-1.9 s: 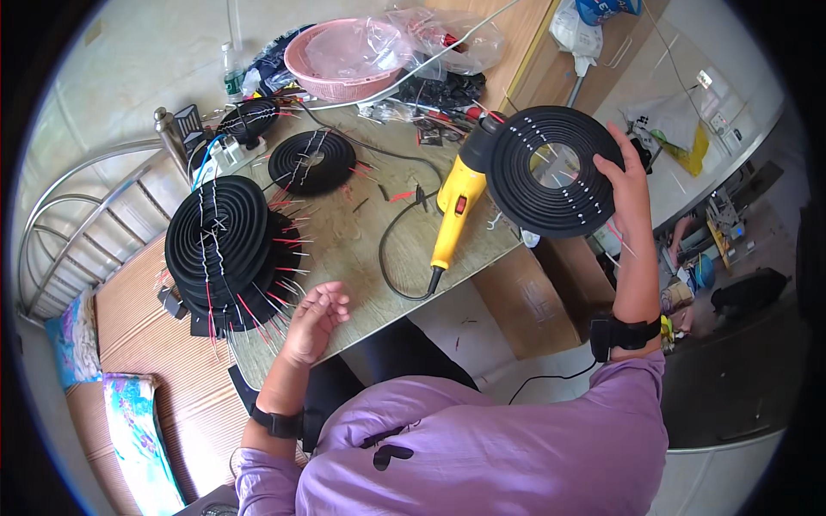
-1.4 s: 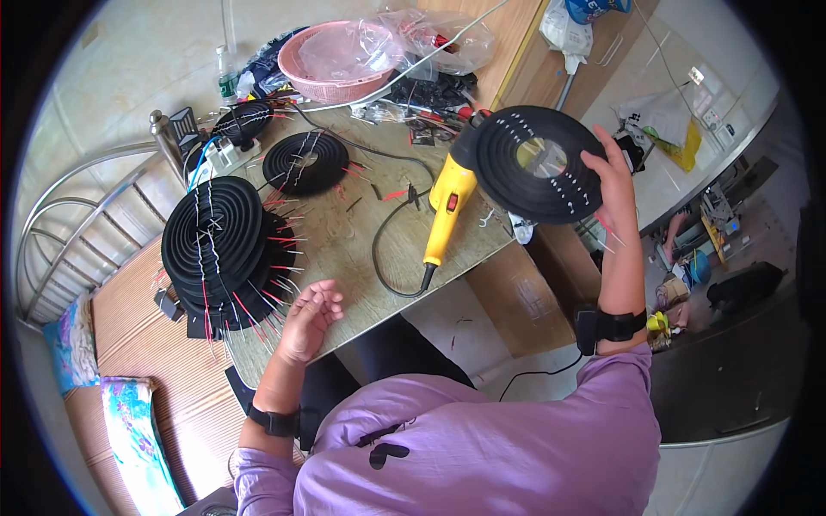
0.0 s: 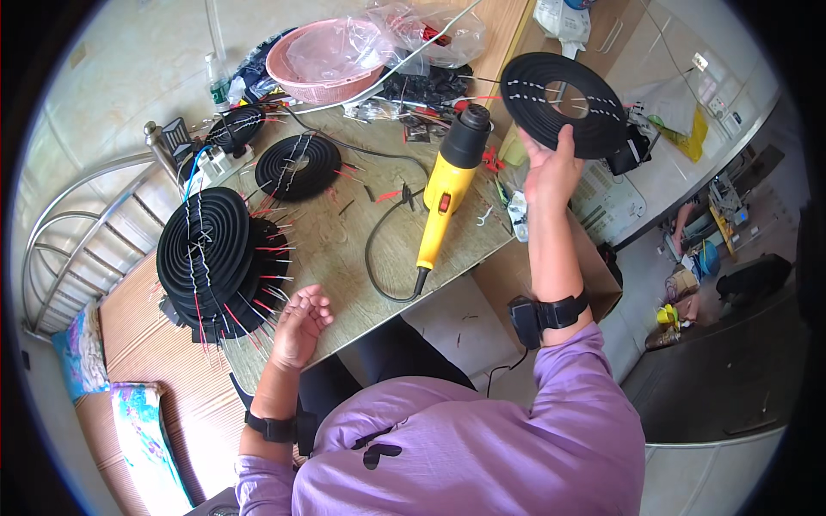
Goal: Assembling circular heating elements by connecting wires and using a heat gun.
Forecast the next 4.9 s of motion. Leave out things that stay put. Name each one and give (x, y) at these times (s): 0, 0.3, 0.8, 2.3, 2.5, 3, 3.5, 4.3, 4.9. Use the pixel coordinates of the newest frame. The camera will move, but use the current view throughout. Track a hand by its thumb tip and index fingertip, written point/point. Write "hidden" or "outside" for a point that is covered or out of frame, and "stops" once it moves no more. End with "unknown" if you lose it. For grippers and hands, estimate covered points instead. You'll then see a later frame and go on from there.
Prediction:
black ribbed disc with wire leads: (564, 104) (559, 107) (579, 129) (197, 249) stops
black ribbed disc with wire leads: (298, 166) (298, 166) (298, 166) (298, 166) (298, 166) (298, 166) (300, 176) (341, 150) (396, 207)
right hand: (564, 124)/(568, 107) (551, 128)/(567, 113) (566, 145)/(580, 131) (222, 190)/(219, 178) (252, 182)/(253, 171) (311, 204)/(301, 172) (320, 206)/(312, 176) (399, 125)/(397, 105) (465, 195)/(456, 175)

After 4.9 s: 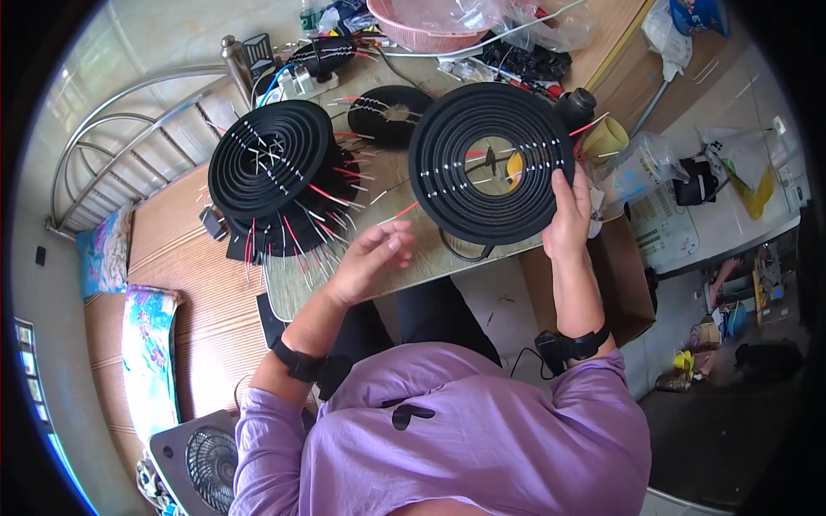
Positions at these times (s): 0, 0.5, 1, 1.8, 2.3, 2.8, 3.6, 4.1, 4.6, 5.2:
black ribbed disc with wire leads: (492, 164) (523, 187) (503, 225) (509, 220) (544, 219) (514, 220) (668, 110) (642, 134) (676, 161) (591, 131)
left hand: (394, 237)/(407, 223) (413, 217)/(419, 201) (407, 203)/(423, 185) (402, 198)/(409, 173) unknown
right hand: (558, 172)/(553, 150) (550, 214)/(550, 197) (530, 252)/(528, 261) (533, 250)/(542, 232) (530, 272)/(539, 258) (534, 248)/(553, 208) (678, 183)/(677, 174) (666, 191)/(664, 184) (686, 216)/(685, 212) (589, 155)/(585, 134)

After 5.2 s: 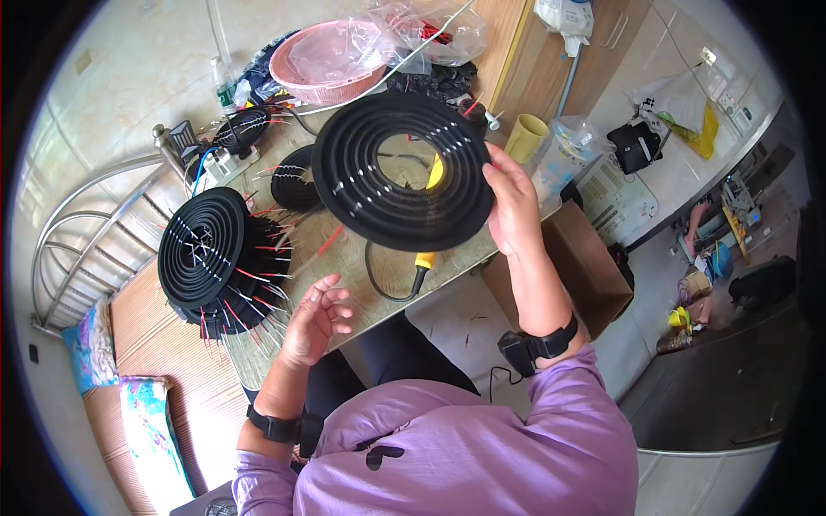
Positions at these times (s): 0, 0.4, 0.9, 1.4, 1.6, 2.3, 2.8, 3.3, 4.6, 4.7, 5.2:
black ribbed disc with wire leads: (404, 169) (407, 132) (324, 151) (169, 214) (191, 246) (192, 198) (264, 150) (295, 141) (173, 210) (176, 239) (199, 252)
left hand: (314, 289)/(337, 277) (315, 293)/(336, 279) (313, 294)/(332, 280) (321, 299)/(337, 282) (325, 299)/(340, 283) (333, 305)/(343, 286) (233, 311)/(242, 290) (204, 286)/(195, 259) (165, 273)/(160, 259) stops
right hand: (487, 166)/(481, 144) (485, 138)/(475, 123) (397, 156)/(390, 136) (223, 208)/(204, 200) (239, 258)/(218, 255) (232, 188)/(215, 179) (315, 160)/(320, 145) (348, 162)/(351, 149) (230, 214)/(210, 205) (227, 231)/(202, 228) (229, 287)/(215, 264)

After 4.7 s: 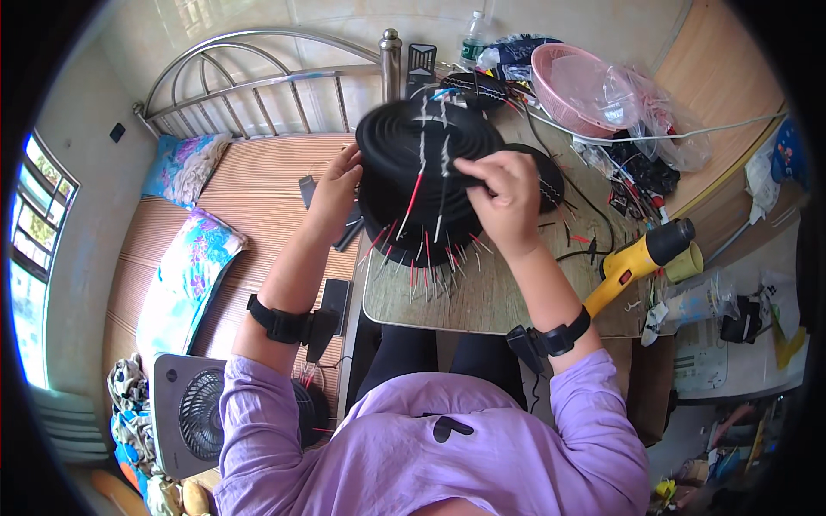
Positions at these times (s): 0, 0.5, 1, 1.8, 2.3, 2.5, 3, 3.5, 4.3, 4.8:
black ribbed disc with wire leads: (430, 147) (423, 170) (427, 170) stops
black ribbed disc with wire leads: (542, 178) (542, 178) (542, 178) (526, 175) (529, 164) (562, 119) (552, 208) (540, 282) (571, 286) (733, 293)
left hand: (363, 163)/(362, 144) (361, 163)/(361, 149) (415, 174)/(410, 137) (443, 203)/(436, 162) (443, 201)/(438, 160) (443, 198)/(438, 159) (498, 218)/(507, 199) (445, 261)/(464, 250) (494, 271)/(510, 261) (527, 260)/(538, 252)
right hand: (483, 179)/(472, 161) (439, 222)/(441, 194) (480, 194)/(482, 174) (522, 214)/(527, 186) (559, 168)/(558, 155) (585, 153)/(585, 135) (576, 265)/(565, 241) (613, 312)/(621, 293) (598, 344)/(595, 309) (697, 334)/(716, 319)

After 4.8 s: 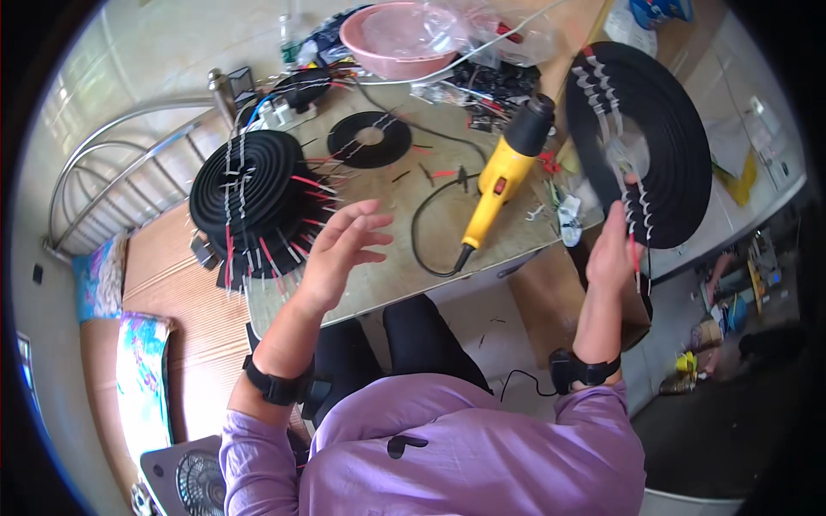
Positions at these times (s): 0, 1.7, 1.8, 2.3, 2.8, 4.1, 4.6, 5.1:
black ribbed disc with wire leads: (635, 144) (596, 156) (594, 149) (587, 101) (495, 186) (585, 118) (616, 135) (613, 138)
right hand: (611, 205)/(628, 180) (631, 196)/(632, 167) (627, 190)/(629, 160) (608, 146)/(603, 116) (512, 266)/(516, 230) (613, 163)/(619, 150) (633, 180)/(638, 159) (634, 176)/(637, 156)

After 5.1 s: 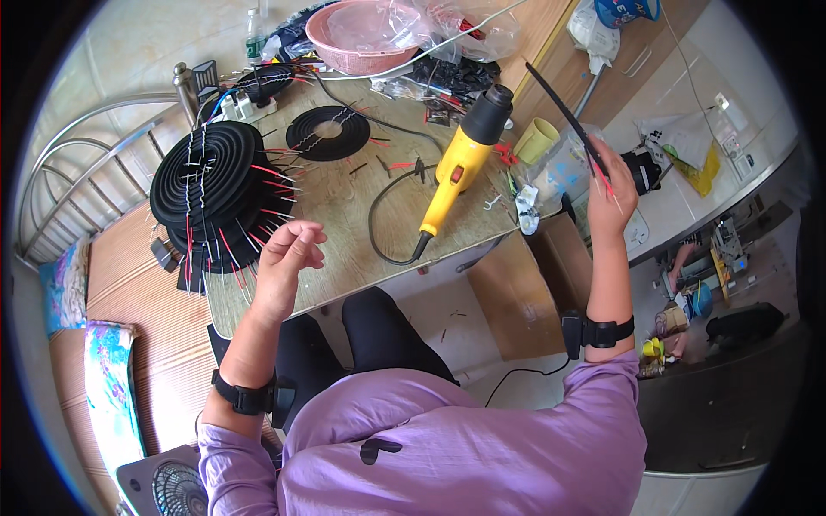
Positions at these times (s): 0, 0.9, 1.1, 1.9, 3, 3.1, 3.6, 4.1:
black ribbed disc with wire leads: (568, 117) (389, 217) (386, 219) (378, 170) (207, 159) (206, 167) stops
left hand: (305, 231)/(317, 228) (301, 257)/(311, 244) (300, 254)/(311, 252) (296, 264)/(302, 254) (295, 284)/(300, 278) (297, 286)/(303, 279) (296, 299)/(300, 294) (295, 305)/(301, 296)
right hand: (590, 159)/(593, 140) (484, 200)/(477, 177) (481, 204)/(476, 180) (488, 184)/(499, 157) (309, 111)/(311, 99) (338, 107)/(336, 98) (353, 148)/(351, 135) (349, 157)/(343, 139)

